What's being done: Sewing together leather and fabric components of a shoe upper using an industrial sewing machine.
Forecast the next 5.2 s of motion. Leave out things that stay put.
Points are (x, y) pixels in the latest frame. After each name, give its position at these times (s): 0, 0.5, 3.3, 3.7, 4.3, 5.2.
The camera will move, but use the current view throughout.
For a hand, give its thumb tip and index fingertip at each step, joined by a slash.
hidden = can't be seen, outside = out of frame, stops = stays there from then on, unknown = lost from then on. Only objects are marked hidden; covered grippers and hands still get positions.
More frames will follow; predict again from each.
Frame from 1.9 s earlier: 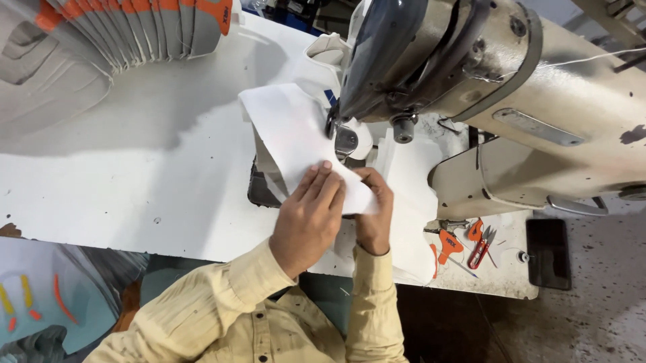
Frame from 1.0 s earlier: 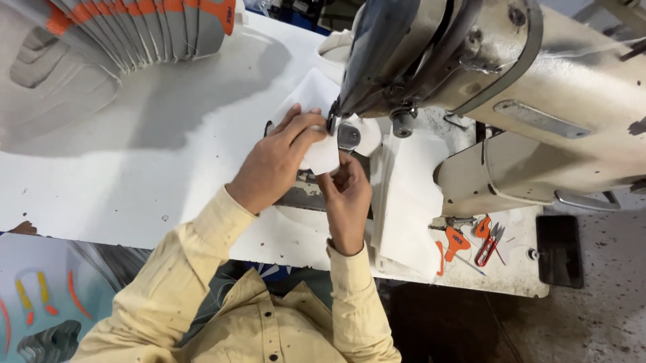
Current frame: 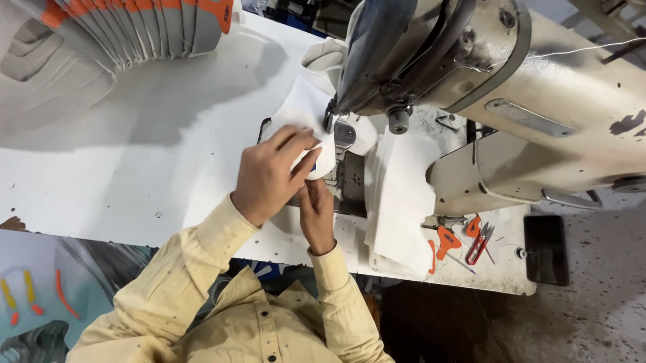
white shoe upper with attached lining: (303, 126) (300, 114) (305, 80) stops
white shoe upper with blue stripes: hidden hidden hidden (133, 99) (234, 154) (234, 154)
white fabric lining piece: (404, 202) (404, 202) (404, 202) (404, 202) (403, 186) (261, 266)
left hand: (318, 159)/(313, 149) (309, 148)/(311, 141) (121, 85)/(77, 62) (127, 200)/(120, 189) (392, 240)/(396, 235) (255, 238)/(249, 224)
right hand: (300, 184)/(298, 174) (303, 165)/(299, 159) unknown

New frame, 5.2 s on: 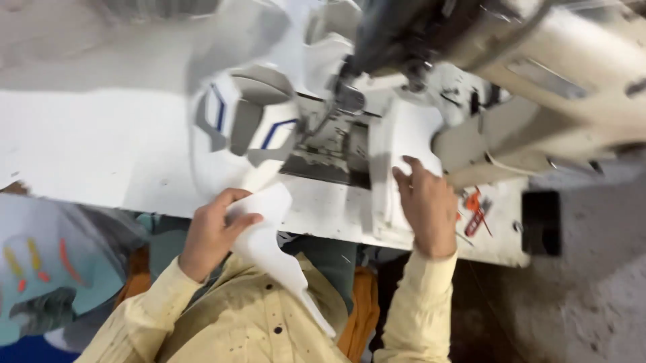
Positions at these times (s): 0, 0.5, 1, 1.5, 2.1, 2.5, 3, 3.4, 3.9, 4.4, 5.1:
white shoe upper with blue stripes: (245, 126) (214, 136) (228, 122) (233, 120) (320, 41) (319, 36) (325, 35) (320, 40) (286, 58) (296, 47) (286, 44)
white fabric lining piece: (271, 242) (258, 214) (247, 193) (242, 195) (297, 146) (294, 133) (281, 140) (299, 121) (289, 130) (284, 117) (282, 119)
left hand: (265, 214)/(259, 200) (253, 202)/(253, 199) (242, 183)/(240, 172) (242, 187)/(223, 161) (308, 109)/(315, 63) (311, 99)/(313, 76) (310, 98)/(314, 83) (313, 89)/(311, 77) (290, 95)/(287, 83) (298, 87)/(296, 71) (291, 85)/(288, 71)
right hand: (389, 171)/(400, 153) (256, 170)/(265, 156) (279, 198)/(267, 162) (274, 173)/(261, 174) (337, 107)/(359, 88) (529, 141)/(539, 126) (571, 180)/(604, 169) (590, 211)/(638, 206) (569, 177)/(569, 162) (505, 162)/(506, 162) (558, 110)/(543, 107)

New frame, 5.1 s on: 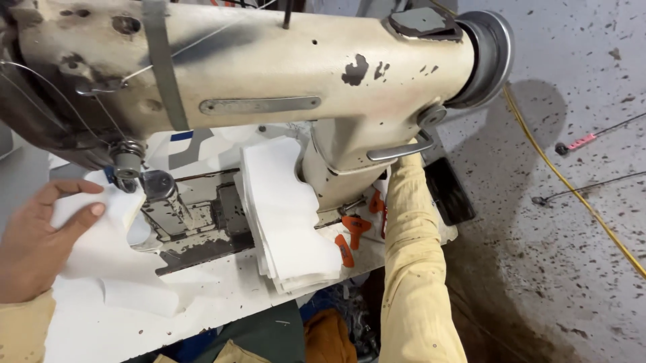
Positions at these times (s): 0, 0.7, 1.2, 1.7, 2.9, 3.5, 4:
white shoe upper with blue stripes: (76, 173) (64, 181) (93, 140) (91, 154) (94, 157) (95, 181) (109, 212)
white fabric lining piece: (106, 247) (92, 257) (124, 237) (104, 260) (95, 256) (142, 242) (155, 230)
left hand: (101, 209)/(96, 195) (94, 216)/(90, 205) (117, 197)/(112, 183) (115, 206)/(114, 191) (111, 209)/(115, 193) (115, 215)/(99, 194) (130, 215)/(114, 192)
right hand: (402, 90)/(392, 91) (438, 39)/(430, 29) (534, 56)/(509, 33) (521, 67)/(501, 50) (341, 224)/(345, 197) (195, 243)/(197, 228) (195, 222)/(204, 225)

